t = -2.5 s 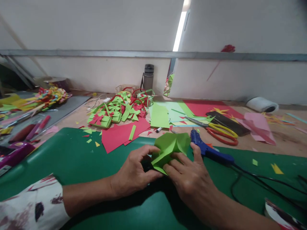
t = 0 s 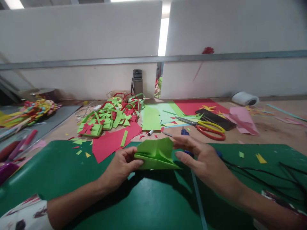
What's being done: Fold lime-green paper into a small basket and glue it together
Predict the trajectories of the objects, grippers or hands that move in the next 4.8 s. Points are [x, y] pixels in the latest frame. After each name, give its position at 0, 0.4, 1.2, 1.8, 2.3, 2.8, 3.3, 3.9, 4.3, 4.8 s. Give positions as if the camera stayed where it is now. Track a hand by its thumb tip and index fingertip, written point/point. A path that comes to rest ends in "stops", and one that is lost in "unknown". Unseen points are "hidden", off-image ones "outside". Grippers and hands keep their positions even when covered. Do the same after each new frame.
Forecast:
left hand: [146, 162]/[146, 156] [143, 161]/[146, 151] [155, 180]/[166, 172] [163, 181]/[158, 180] [161, 176]/[159, 185] [160, 173]/[154, 183] [160, 173]/[157, 183] [161, 180]/[155, 188] [160, 180]/[157, 189] [160, 181]/[157, 186]
right hand: [177, 150]/[170, 136] [176, 166]/[164, 162] [171, 160]/[180, 170] [169, 158]/[172, 168] [167, 161]/[169, 166] [167, 173]/[164, 166] [169, 161]/[168, 161] [169, 163]/[161, 157] [171, 171]/[158, 151] [170, 173]/[158, 144]

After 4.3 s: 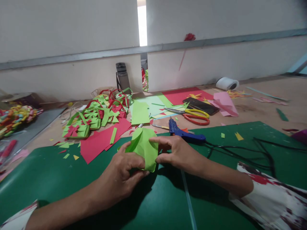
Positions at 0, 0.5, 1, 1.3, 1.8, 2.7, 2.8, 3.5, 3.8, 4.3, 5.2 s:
lime-green folded paper basket: [143, 148] [142, 150] [142, 150] [141, 151] [141, 151] [138, 151] [138, 151] [140, 146] [141, 144] [142, 144] [145, 149]
left hand: [147, 169]/[144, 178] [147, 170]/[144, 175] [145, 173]/[142, 179] [141, 173]/[141, 179] [143, 170]/[144, 180] [145, 173]/[153, 172] [144, 172]/[151, 168] [119, 151]/[111, 122] [132, 161]/[134, 141] [135, 152]/[136, 148] [142, 151]/[143, 148]
right hand: [158, 160]/[145, 143] [157, 161]/[144, 135] [156, 159]/[142, 141] [156, 162]/[144, 153] [157, 160]/[154, 127] [151, 175]/[145, 139] [151, 178]/[146, 137] [156, 157]/[154, 127] [156, 152]/[155, 126] [150, 150]/[145, 143] [154, 153]/[146, 147]

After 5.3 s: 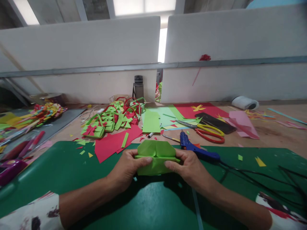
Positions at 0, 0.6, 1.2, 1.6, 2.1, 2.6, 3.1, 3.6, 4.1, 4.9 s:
lime-green folded paper basket: [156, 158] [159, 162] [159, 163] [161, 159] [165, 151] [164, 151] [160, 150] [150, 147] [153, 148] [153, 154]
left hand: [153, 159]/[153, 156] [158, 166]/[157, 160] [160, 165]/[159, 161] [159, 161]/[159, 158] [145, 147]/[143, 152] [147, 158]/[145, 158] [146, 157]/[140, 161] [139, 152]/[132, 157] [140, 154]/[135, 160] [139, 165]/[133, 173]
right hand: [165, 163]/[157, 157] [161, 167]/[156, 156] [159, 166]/[154, 159] [162, 160]/[157, 155] [168, 149]/[163, 144] [166, 150]/[161, 144] [174, 142]/[164, 139] [172, 152]/[170, 156] [168, 156]/[172, 160] [170, 167]/[179, 174]

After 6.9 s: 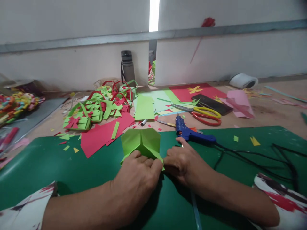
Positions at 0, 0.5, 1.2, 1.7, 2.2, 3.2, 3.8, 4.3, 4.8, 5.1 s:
lime-green folded paper basket: [141, 147] [142, 146] [143, 142] [151, 151] [154, 153] [156, 146] [156, 149] [157, 148] [157, 151] [158, 152]
left hand: [153, 170]/[155, 177] [150, 170]/[153, 172] [155, 166]/[152, 171] [168, 159]/[164, 157] [170, 160]/[168, 152] [167, 147]/[165, 147] [164, 143]/[164, 136] [166, 148]/[166, 141] [170, 153]/[168, 148] [172, 161]/[171, 157]
right hand: [167, 163]/[171, 173] [161, 150]/[165, 156] [164, 151]/[173, 157] [164, 143]/[173, 154] [164, 139]/[174, 150] [163, 147]/[167, 145] [164, 148]/[169, 145] [166, 150]/[168, 147] [165, 154]/[168, 149] [163, 163]/[169, 153]

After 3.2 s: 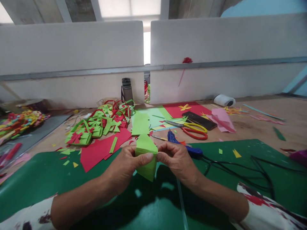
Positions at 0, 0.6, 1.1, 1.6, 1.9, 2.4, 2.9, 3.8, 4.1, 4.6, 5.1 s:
lime-green folded paper basket: [146, 157] [147, 158] [147, 158] [148, 161] [148, 162] [144, 161] [145, 159] [148, 154] [135, 142] [136, 153] [140, 155]
left hand: [154, 156]/[155, 157] [152, 153]/[154, 148] [154, 158]/[155, 152] [157, 161]/[156, 158] [158, 169]/[159, 166] [152, 149]/[152, 149] [154, 156]/[153, 147] [155, 163]/[157, 154] [138, 158]/[143, 159] [147, 172]/[152, 160] [131, 169]/[138, 169]
right hand: [152, 156]/[156, 156] [152, 157]/[157, 156] [153, 158]/[157, 157] [153, 163]/[157, 159] [153, 171]/[158, 163] [151, 157]/[155, 160] [151, 159]/[156, 162] [151, 163]/[152, 163] [156, 152]/[161, 157] [157, 172]/[154, 170] [158, 171]/[156, 172]

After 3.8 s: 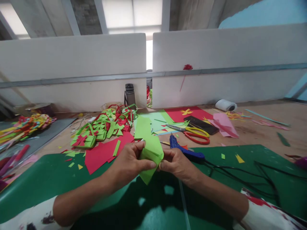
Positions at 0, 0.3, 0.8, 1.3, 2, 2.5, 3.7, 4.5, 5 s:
lime-green folded paper basket: [151, 157] [138, 145] [139, 156] [143, 158] [144, 161] [145, 161] [146, 168] [144, 162] [143, 162]
left hand: [158, 165]/[159, 157] [141, 161]/[146, 162] [150, 175]/[154, 163] [134, 171]/[141, 172] [131, 178]/[133, 177] [133, 176]/[131, 180] [135, 177]/[135, 174] [132, 173]/[131, 171] [137, 170]/[133, 169]
right hand: [154, 166]/[155, 166] [159, 155]/[164, 160] [160, 176]/[156, 173] [160, 174]/[158, 176] [162, 175]/[161, 179] [162, 175]/[162, 178] [157, 177]/[156, 171] [158, 171]/[160, 174] [158, 169]/[160, 172]

